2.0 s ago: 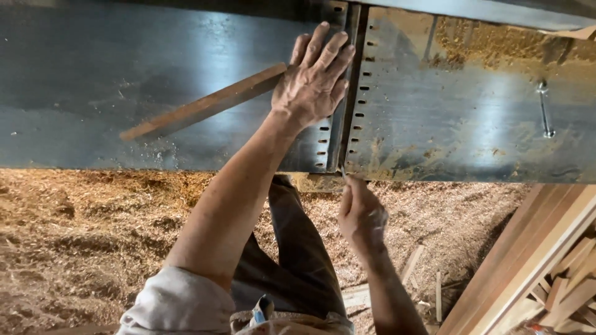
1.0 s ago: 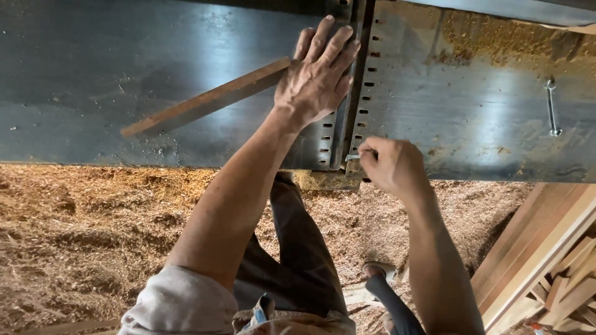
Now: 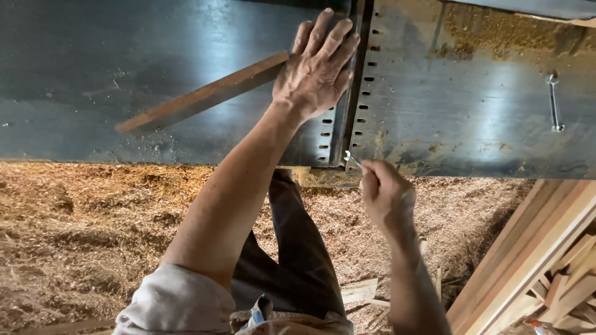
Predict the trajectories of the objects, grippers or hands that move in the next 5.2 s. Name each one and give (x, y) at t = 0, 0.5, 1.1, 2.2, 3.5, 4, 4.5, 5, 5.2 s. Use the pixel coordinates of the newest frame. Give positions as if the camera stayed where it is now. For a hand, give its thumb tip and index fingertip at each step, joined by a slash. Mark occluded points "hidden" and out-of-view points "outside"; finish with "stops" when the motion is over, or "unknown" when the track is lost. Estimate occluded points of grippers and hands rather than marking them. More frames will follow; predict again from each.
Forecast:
small metal wrench: (358, 164) (356, 148) (347, 173) (344, 172) (349, 168) (360, 164) (361, 132) stops
right hand: (372, 169)/(363, 164) (359, 145)/(355, 143) (348, 188)/(349, 178) (343, 186)/(343, 171) (356, 164)/(348, 165) (373, 174)/(366, 167) (370, 130)/(364, 137) (368, 136)/(362, 144) (367, 135)/(363, 141)

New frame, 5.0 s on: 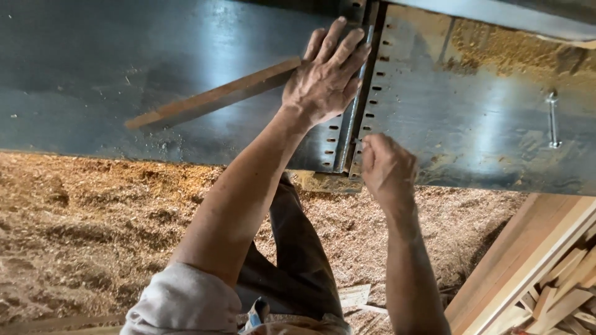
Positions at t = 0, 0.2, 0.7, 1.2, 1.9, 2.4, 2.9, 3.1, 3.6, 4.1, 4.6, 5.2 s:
small metal wrench: (361, 142) (365, 140) (373, 111) (371, 100) (373, 100) (377, 80) (376, 69) (375, 68) (378, 69) (383, 62) (386, 65) (382, 49)
left hand: (359, 81)/(369, 46) (359, 81)/(370, 47) (358, 80)/(371, 45) (360, 80)/(370, 44) (361, 81)/(371, 45) (360, 79)/(372, 42) (358, 78)/(369, 44) (359, 77)/(368, 45) (359, 77)/(370, 43) (358, 74)/(366, 45) (354, 81)/(370, 30) (360, 79)/(367, 31)
right hand: (372, 143)/(366, 150) (372, 143)/(367, 147) (381, 105)/(377, 110) (375, 93)/(381, 94) (377, 98)/(381, 103) (390, 73)/(390, 79) (375, 60)/(376, 57) (371, 58)/(369, 55) (382, 60)/(381, 65) (388, 64)/(389, 65) (391, 70)/(392, 70) (393, 41)/(390, 43)

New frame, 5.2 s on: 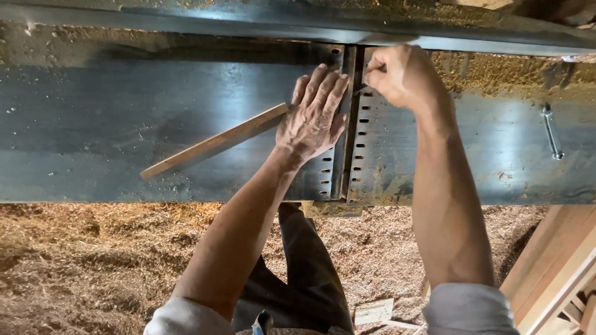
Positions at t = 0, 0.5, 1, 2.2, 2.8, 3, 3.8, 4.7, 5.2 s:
small metal wrench: (364, 88) (366, 90) (379, 64) (368, 83) (374, 68) (371, 74) (379, 68) (372, 73) (378, 79)
right hand: (373, 81)/(371, 82) (372, 89)/(374, 93) (387, 71)/(388, 78) (369, 87)/(370, 92) (376, 70)/(376, 76) (377, 79)/(374, 83) (391, 75)/(387, 70) (380, 76)/(379, 73) (375, 87)/(376, 92)

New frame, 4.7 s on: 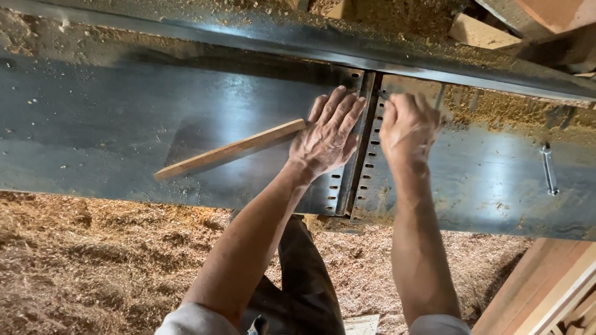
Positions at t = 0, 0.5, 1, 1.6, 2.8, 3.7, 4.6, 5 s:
small metal wrench: (386, 99) (391, 105) (397, 111) (383, 105) (387, 97) (251, 137) (428, 190) (438, 213)
jointer cutter head: (359, 144) (359, 144) (359, 144) (359, 144) (359, 144) (359, 144) (332, 168) (357, 170)
left hand: (355, 137)/(364, 100) (356, 139)/(365, 103) (355, 139)/(364, 102) (355, 137)/(364, 100) (356, 137)/(365, 101) (168, 207)/(155, 202) (333, 191)/(337, 151) (360, 194)/(360, 138)
right hand: (392, 102)/(392, 99) (387, 112)/(388, 117) (403, 128)/(403, 120) (390, 112)/(385, 119) (392, 100)/(388, 112) (253, 151)/(253, 144) (420, 188)/(432, 185) (426, 201)/(431, 204)

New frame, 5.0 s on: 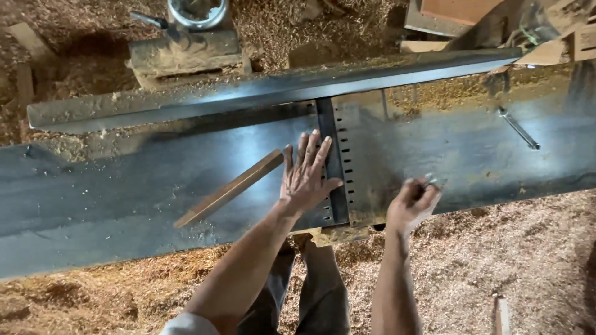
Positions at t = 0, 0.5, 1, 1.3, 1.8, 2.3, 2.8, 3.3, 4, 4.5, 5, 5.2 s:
small metal wrench: (426, 184) (366, 197) (368, 195) (365, 197) (367, 199) (368, 199) (374, 201) (371, 204) (353, 199) (347, 198) (347, 198) (359, 188)
left hand: (345, 183)/(327, 138) (346, 182)/(323, 131) (341, 179)/(321, 131) (348, 184)/(319, 129) (343, 178)/(321, 129) (335, 182)/(324, 142) stops
right hand: (411, 177)/(416, 178) (333, 206)/(362, 195) (336, 201)/(362, 193) (335, 203)/(361, 191) (342, 199)/(361, 191) (346, 201)/(362, 194) (355, 206)/(369, 199) (374, 212)/(372, 205) (357, 200)/(356, 198) (353, 201)/(347, 198) (354, 199)/(350, 197) (366, 196)/(363, 193)

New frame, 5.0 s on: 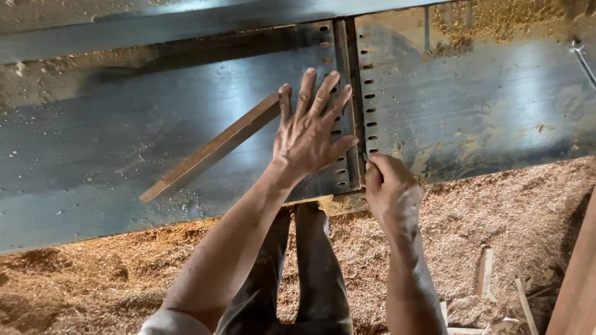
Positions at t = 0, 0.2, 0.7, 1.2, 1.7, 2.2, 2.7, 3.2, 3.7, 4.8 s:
small metal wrench: (368, 162) (386, 150) (369, 73) (384, 50) (377, 46) (375, 128) (373, 194) (376, 195) (378, 195) hidden
wooden stick: (211, 147) (211, 147) (211, 147) (211, 147) (211, 147) (211, 147) (211, 147) (211, 147) (273, 203) (269, 243)
left hand: (357, 140)/(350, 88) (356, 140)/(349, 89) (356, 139)/(350, 88) (360, 140)/(350, 85) (360, 141)/(350, 85) (354, 140)/(346, 87) (333, 200)/(326, 150) (251, 161)/(224, 129) (287, 207)/(295, 190) (259, 227)/(270, 232)
right hand: (377, 163)/(372, 161) (396, 160)/(391, 157) (380, 76)/(377, 71) (376, 46)/(375, 49) (374, 38)/(379, 40) (376, 167)/(376, 178) (360, 189)/(368, 182) (360, 189)/(366, 182) (360, 188)/(367, 183) (309, 205)/(311, 190)

